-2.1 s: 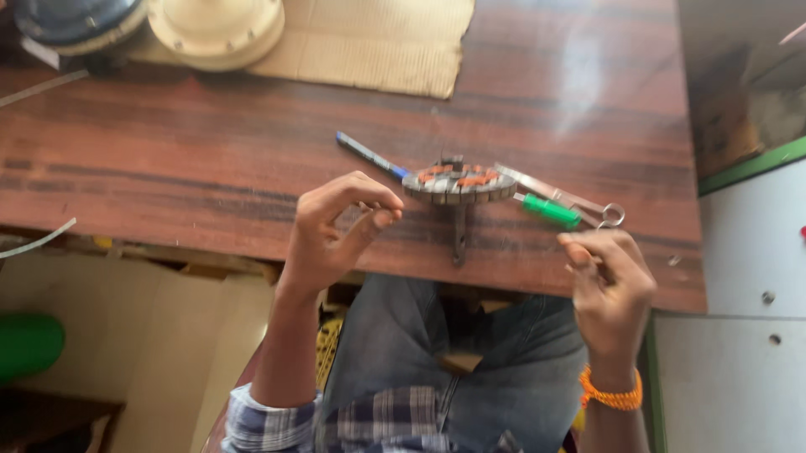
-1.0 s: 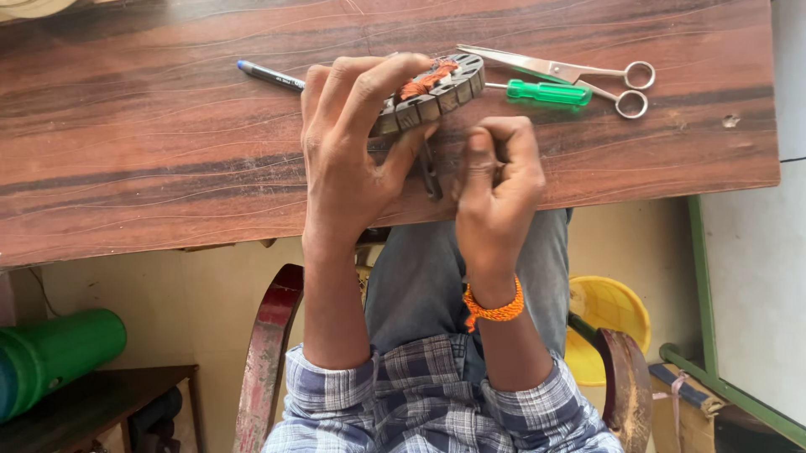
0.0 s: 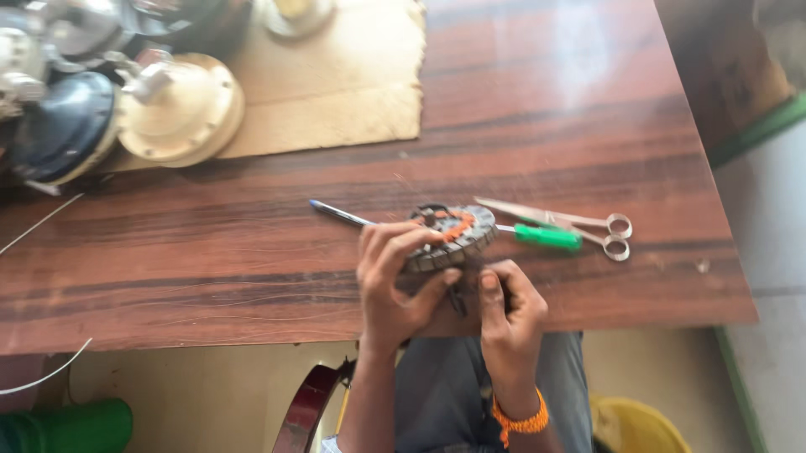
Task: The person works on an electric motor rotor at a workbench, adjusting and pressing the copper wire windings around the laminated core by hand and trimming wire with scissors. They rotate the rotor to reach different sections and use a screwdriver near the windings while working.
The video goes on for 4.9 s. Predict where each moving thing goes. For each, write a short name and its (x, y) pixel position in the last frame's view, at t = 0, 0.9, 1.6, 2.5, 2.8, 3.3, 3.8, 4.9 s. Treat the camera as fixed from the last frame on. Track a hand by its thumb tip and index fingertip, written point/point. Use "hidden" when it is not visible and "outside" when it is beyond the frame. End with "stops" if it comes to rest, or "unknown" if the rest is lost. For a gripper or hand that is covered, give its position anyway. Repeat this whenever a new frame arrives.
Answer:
motor rotor with copper windings and shaft: (443, 239) (411, 263) (426, 268) (384, 314) (368, 340) (362, 352) (349, 372) (395, 299)
left hand: (455, 269)/(431, 237) (443, 274)/(413, 238) (424, 277)/(426, 247) (413, 321)/(398, 262) (394, 340)/(382, 266) (385, 346)/(352, 260) (383, 362)/(351, 266) (418, 288)/(413, 259)
right hand: (485, 270)/(476, 280) (451, 296)/(444, 292) (467, 299)/(459, 292) (476, 304)/(467, 302) (473, 308)/(464, 317) (441, 322)/(439, 326) (434, 323)/(435, 327) (460, 308)/(458, 307)

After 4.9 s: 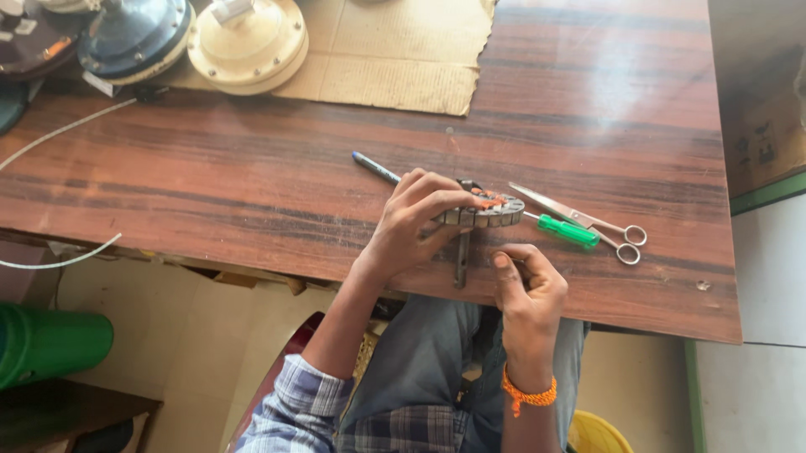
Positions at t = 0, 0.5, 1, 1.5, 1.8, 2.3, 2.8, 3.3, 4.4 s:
motor rotor with copper windings and shaft: (471, 210) (464, 212) (450, 216) (439, 222) (449, 215) (437, 215) (432, 219) (448, 218) (435, 217)
left hand: (467, 227)/(474, 196) (463, 225)/(462, 200) (452, 231)/(449, 204) (447, 239)/(442, 208) (469, 202)/(466, 174) (438, 204)/(450, 192) (444, 241)/(449, 201) (449, 234)/(460, 204) (432, 207)/(443, 198)
right hand: (497, 256)/(494, 256) (514, 260)/(515, 263) (521, 258)/(511, 250) (476, 160)/(486, 161) (454, 146)/(461, 143) (452, 226)/(453, 222) (460, 278)/(452, 270) (530, 235)/(522, 230) (455, 227)/(457, 226)

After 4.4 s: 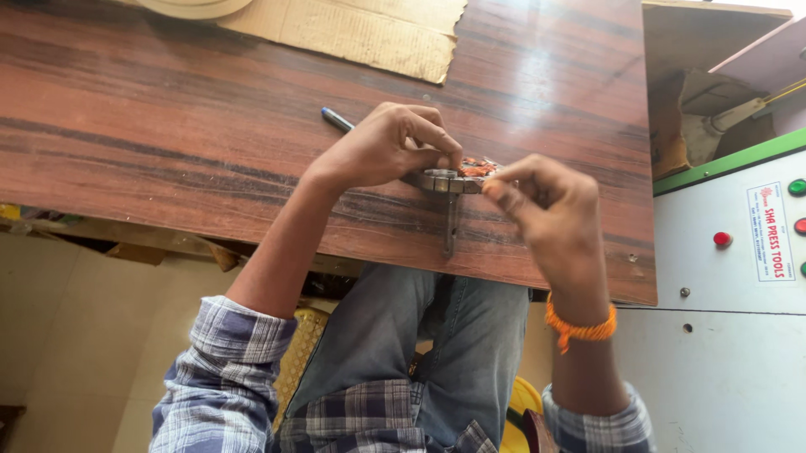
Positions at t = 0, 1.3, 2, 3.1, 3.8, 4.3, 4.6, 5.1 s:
left hand: (453, 167)/(466, 158) (493, 201)/(499, 166) (456, 208)/(468, 168) (454, 171)/(473, 163) (451, 174)/(470, 165) (469, 205)/(493, 169) (451, 204)/(467, 169) (451, 202)/(469, 170)
right hand: (488, 187)/(488, 186) (527, 226)/(527, 223) (487, 171)/(492, 176) (458, 213)/(458, 204) (456, 241)/(448, 236) (492, 254)/(490, 252) (521, 242)/(523, 244) (503, 190)/(508, 193)

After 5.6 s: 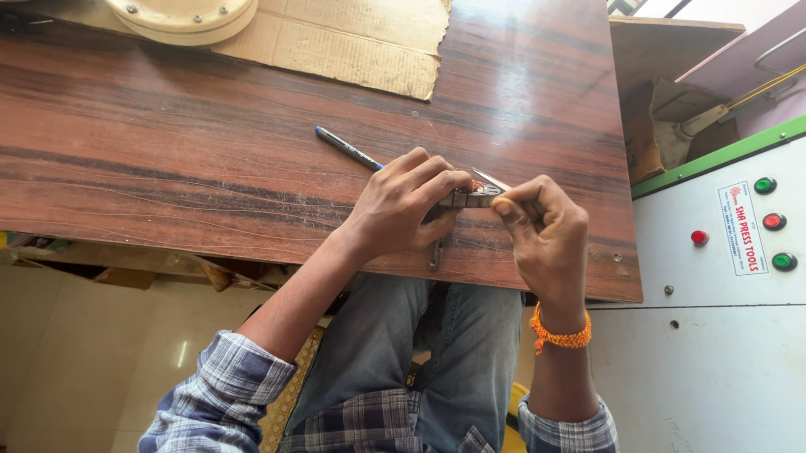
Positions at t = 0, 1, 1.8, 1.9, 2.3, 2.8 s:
left hand: (456, 211)/(470, 177) (437, 136)/(445, 131) (452, 176)/(466, 175) (460, 176)/(473, 176) (457, 239)/(454, 239) (378, 386)/(377, 379)
right hand: (494, 195)/(502, 200) (497, 249)/(489, 246) (451, 335)/(445, 328) (448, 351)/(441, 343) (489, 373)/(496, 357) (501, 377)/(492, 374)

